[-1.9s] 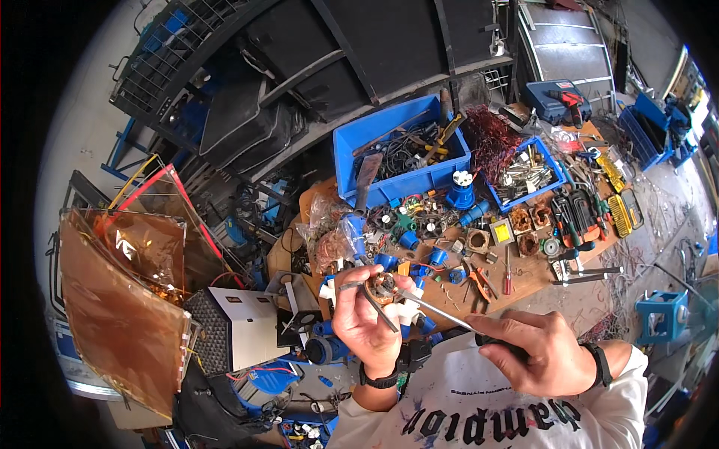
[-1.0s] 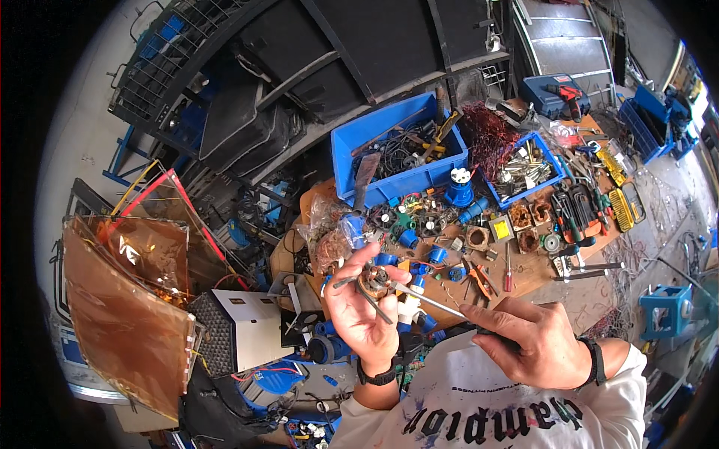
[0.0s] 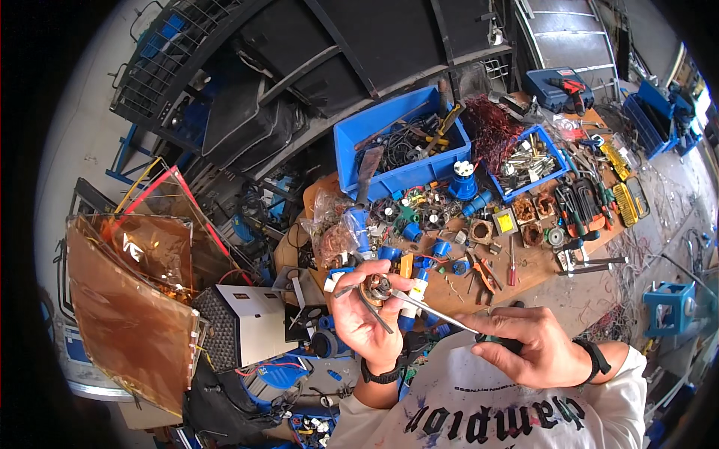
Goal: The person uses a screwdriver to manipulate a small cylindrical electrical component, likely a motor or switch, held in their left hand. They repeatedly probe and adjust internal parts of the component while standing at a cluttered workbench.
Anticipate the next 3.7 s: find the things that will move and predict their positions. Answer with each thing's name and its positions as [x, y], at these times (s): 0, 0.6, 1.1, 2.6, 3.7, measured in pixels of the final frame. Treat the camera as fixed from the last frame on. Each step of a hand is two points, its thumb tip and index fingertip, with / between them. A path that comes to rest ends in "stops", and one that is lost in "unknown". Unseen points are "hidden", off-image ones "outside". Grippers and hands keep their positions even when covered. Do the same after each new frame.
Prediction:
green-handled flathead screwdriver: [461, 326] [453, 327] [455, 325] [450, 311] [451, 316]
left hand: [400, 301]/[359, 269] [386, 304]/[349, 274] [393, 296]/[356, 271] [386, 289]/[350, 262] [382, 292]/[347, 263]
right hand: [480, 351]/[464, 318] [471, 351]/[455, 320] [470, 352]/[456, 319] [472, 337]/[458, 305] [470, 344]/[459, 312]

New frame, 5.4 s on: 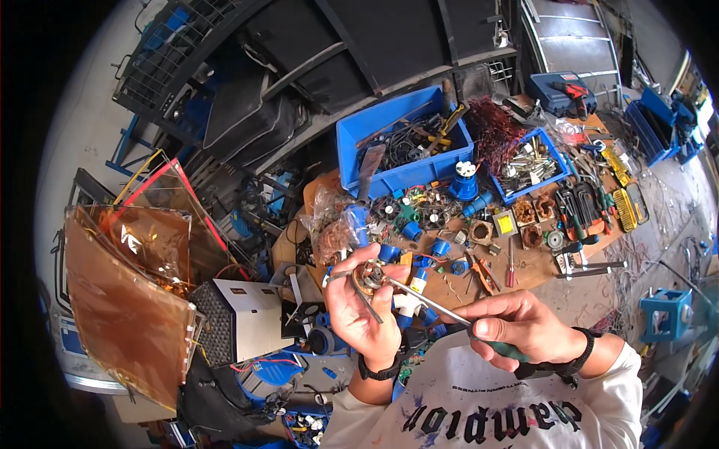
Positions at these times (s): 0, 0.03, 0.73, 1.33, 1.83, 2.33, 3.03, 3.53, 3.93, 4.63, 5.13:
small cylindrical copper component with protruding metal arms: [368, 277] [368, 277] [370, 274] [381, 273] [422, 289] [424, 298] [432, 294] [438, 290] [443, 295] [383, 281] [389, 279]
green-handled flathead screwdriver: [455, 317] [455, 316] [455, 314] [482, 281] [441, 270] [437, 284] [438, 280] [440, 292] [449, 282] [477, 306] [476, 302]
left hand: [387, 285]/[349, 254] [386, 285]/[349, 254] [387, 283]/[351, 251] [371, 293]/[371, 241] [433, 312]/[408, 252] [436, 318]/[408, 263] [445, 314]/[416, 263] [453, 310]/[420, 264] [459, 319]/[426, 265] [403, 297]/[361, 259] [415, 292]/[367, 261]
right hand: [477, 327]/[450, 316] [478, 326]/[450, 316] [478, 330]/[454, 315] [485, 327]/[483, 308] [454, 304]/[453, 285] [455, 313]/[451, 292] [455, 310]/[458, 286] [455, 316]/[463, 288] [464, 311]/[470, 288] [491, 335]/[496, 310] [494, 327]/[495, 304]

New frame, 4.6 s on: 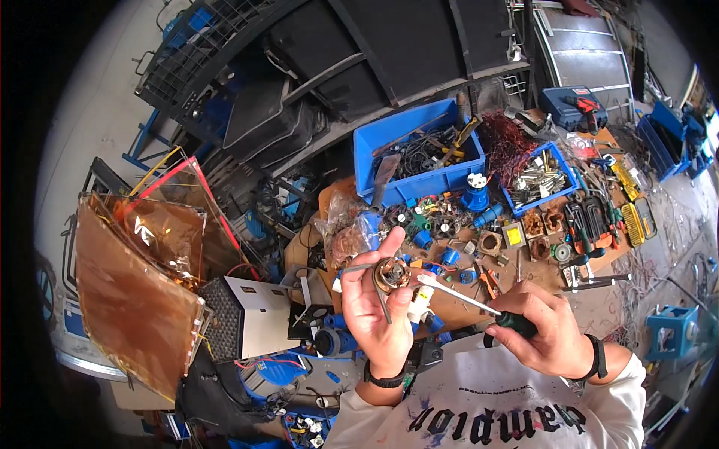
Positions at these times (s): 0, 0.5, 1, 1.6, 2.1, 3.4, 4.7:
left hand: [409, 288]/[372, 253] [420, 285]/[378, 254] [422, 288]/[382, 263] [419, 279]/[378, 253] [422, 289]/[384, 265] [419, 286]/[384, 261] [423, 291]/[388, 260]
right hand: [491, 333]/[496, 308] [494, 326]/[495, 303] [489, 343]/[490, 316] [491, 327]/[494, 303] [494, 348]/[490, 333] [499, 338]/[492, 323] [494, 337]/[500, 315]

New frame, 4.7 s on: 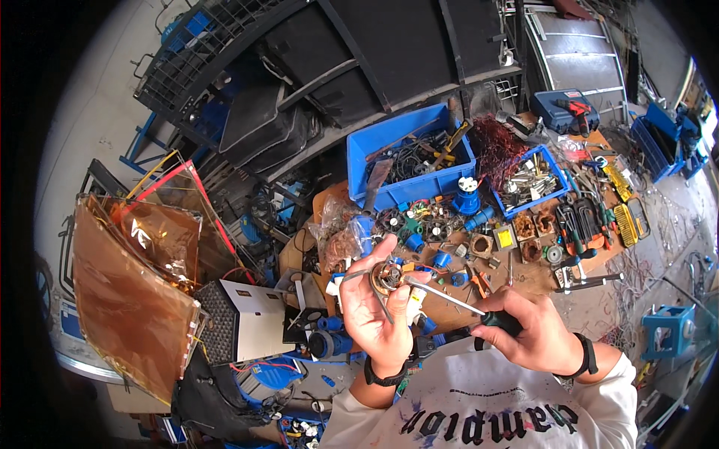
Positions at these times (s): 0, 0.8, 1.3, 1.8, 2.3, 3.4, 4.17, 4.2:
left hand: [406, 287]/[373, 258] [395, 283]/[367, 250] [396, 282]/[374, 241] [404, 285]/[378, 245] [412, 286]/[385, 250] [403, 280]/[372, 249] [411, 278]/[380, 246] [410, 277]/[379, 246]
right hand: [477, 333]/[483, 311] [482, 318]/[466, 323] [494, 327]/[477, 319] [496, 328]/[480, 316] [491, 334]/[483, 310] [480, 326]/[478, 300] [494, 318]/[474, 312] [494, 315]/[472, 310]

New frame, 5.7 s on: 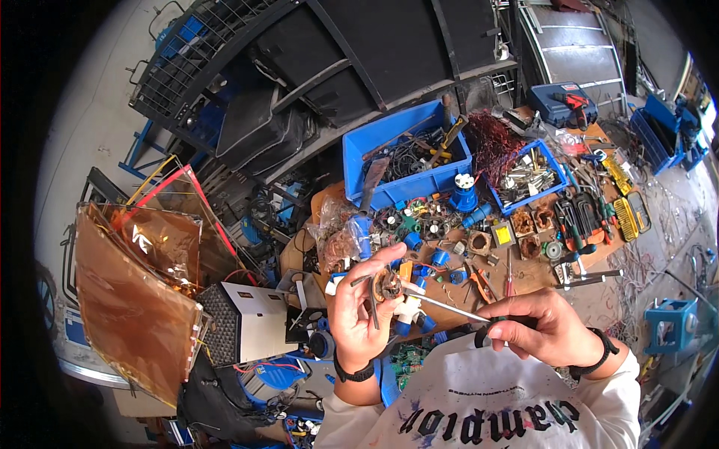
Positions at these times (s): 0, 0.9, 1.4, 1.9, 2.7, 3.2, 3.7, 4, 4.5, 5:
small cylindrical copper component with protruding metal arms: [386, 285] [384, 281] [382, 285] [384, 285] [433, 291] [478, 286] [560, 279] [576, 266] [582, 268] [587, 274]
green-handled flathead screwdriver: [472, 315] [466, 312] [465, 320] [466, 315] [467, 273] [497, 269] [575, 267] [580, 252] [586, 247] [592, 252]
left hand: [401, 296]/[379, 263] [398, 293]/[374, 259] [402, 296]/[368, 262] [401, 298]/[372, 257] [443, 309]/[427, 264] [493, 301]/[472, 259] [574, 289]/[544, 245] [587, 276]/[559, 238] [590, 280]/[565, 244] [599, 288]/[575, 256]
right hand: [492, 333]/[479, 323] [480, 336]/[476, 308] [489, 328]/[462, 327] [482, 338]/[470, 318] [462, 314]/[465, 289] [503, 297]/[507, 282] [582, 280]/[582, 266] [593, 270]/[595, 254] [601, 278]/[601, 257] [607, 280]/[608, 254]

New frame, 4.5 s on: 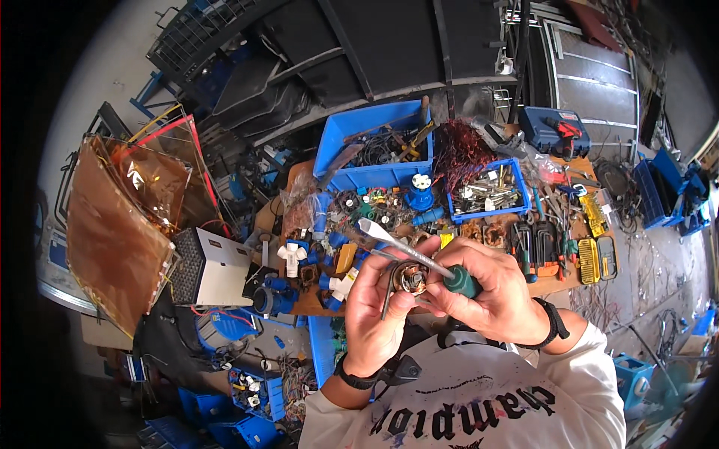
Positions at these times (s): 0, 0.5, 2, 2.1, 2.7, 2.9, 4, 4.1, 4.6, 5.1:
small cylindrical copper component with protruding metal arms: [410, 278] [417, 286] [424, 296] [424, 296] [428, 295] [426, 293] [429, 292] [429, 292] [427, 301] [427, 300]
green-handled flathead screwdriver: [425, 260] [429, 266] [436, 304] [436, 306] [425, 311] [420, 308] [439, 278] [442, 279] [436, 292] [436, 313]
left hand: [408, 291]/[403, 250] [435, 307]/[407, 265] [441, 320]/[413, 268] [442, 319]/[414, 268] [441, 315]/[417, 268] [439, 312]/[414, 267] [448, 312]/[406, 263] [445, 310]/[406, 265] [446, 315]/[403, 265] [450, 319]/[407, 265]
right hand: [437, 297]/[441, 276] [446, 302]/[450, 276] [453, 312]/[454, 296] [454, 311]/[455, 297] [450, 320]/[453, 292] [447, 321]/[453, 291] [462, 302]/[458, 290] [459, 307]/[457, 291] [447, 311]/[450, 293] [448, 308]/[453, 297]

